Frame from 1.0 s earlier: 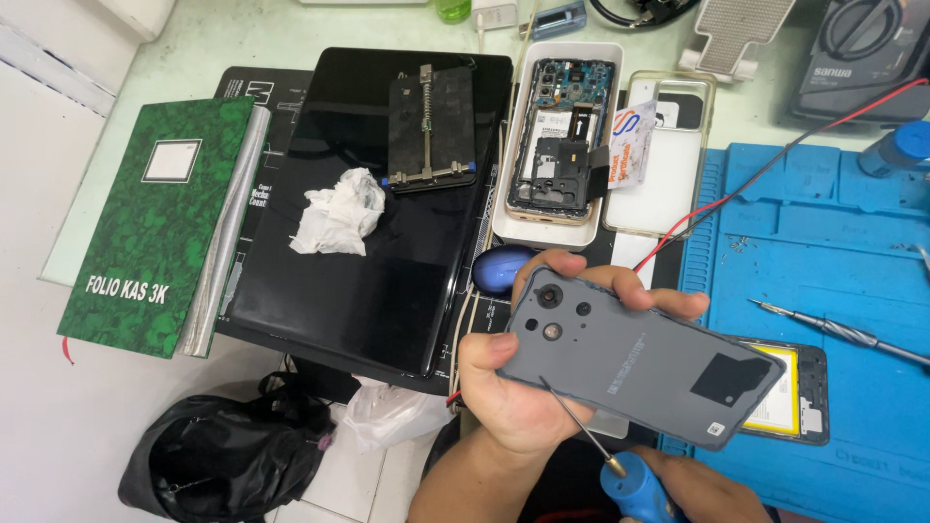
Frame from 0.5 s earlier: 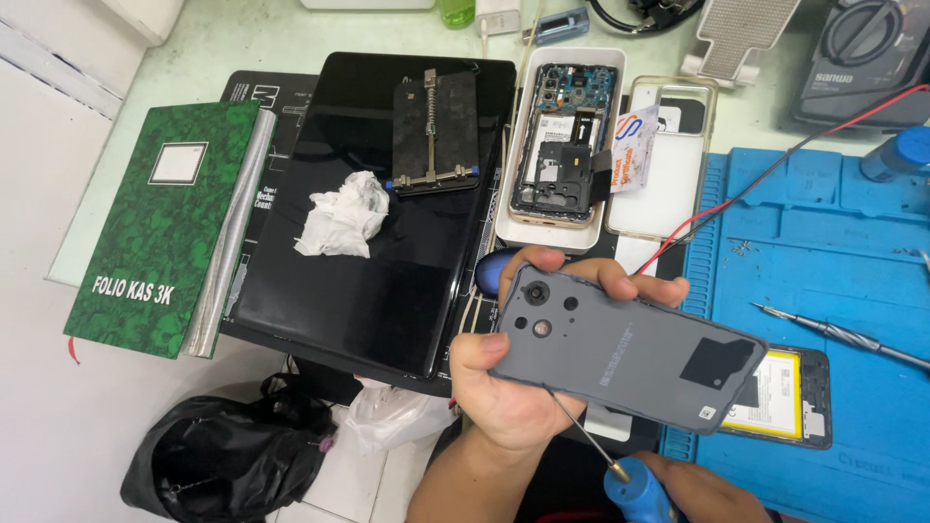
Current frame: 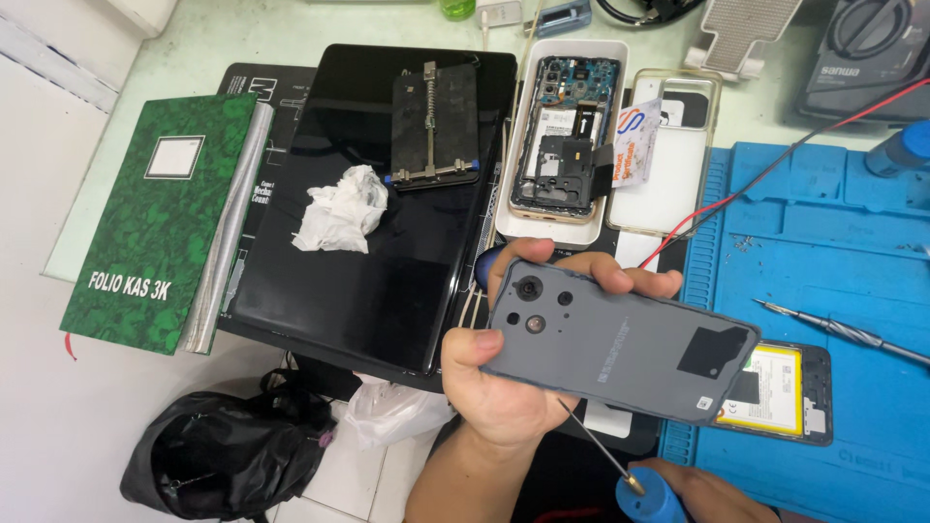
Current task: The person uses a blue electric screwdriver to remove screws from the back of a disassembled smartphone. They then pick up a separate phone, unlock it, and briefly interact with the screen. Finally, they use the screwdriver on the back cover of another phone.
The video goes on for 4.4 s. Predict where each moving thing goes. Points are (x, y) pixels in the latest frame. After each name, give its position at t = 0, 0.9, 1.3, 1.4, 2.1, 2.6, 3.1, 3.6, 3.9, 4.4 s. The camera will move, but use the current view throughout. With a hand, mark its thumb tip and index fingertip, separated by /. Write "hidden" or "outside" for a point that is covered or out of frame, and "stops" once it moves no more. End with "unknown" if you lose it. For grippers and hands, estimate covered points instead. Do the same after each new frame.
gray phone back cover: (618, 343) (646, 360) (657, 373) (658, 376) (656, 376) (650, 376) (654, 378) (623, 370) (570, 368) (595, 298)
blue electric screwdriver: (645, 495) (625, 485) (623, 480) (624, 480) (628, 472) (619, 471) (613, 462) (619, 486) (740, 471) (667, 448)
left hand: (490, 326)/(544, 256) (518, 346)/(573, 276) (532, 341)/(598, 285) (534, 339)/(604, 292) (533, 326)/(604, 289) (531, 322)/(605, 283) (538, 321)/(611, 286) (482, 303)/(571, 269) (409, 280)/(543, 254) (605, 394)/(664, 331)
right hand: (645, 509)/(624, 465) (630, 488)/(629, 447) (628, 491)/(632, 453) (631, 491)/(630, 451) (632, 487)/(632, 443) (624, 485)/(624, 436) (620, 481)/(620, 435) (629, 495)/(622, 464) (740, 459)/(700, 419) (711, 477)/(628, 415)

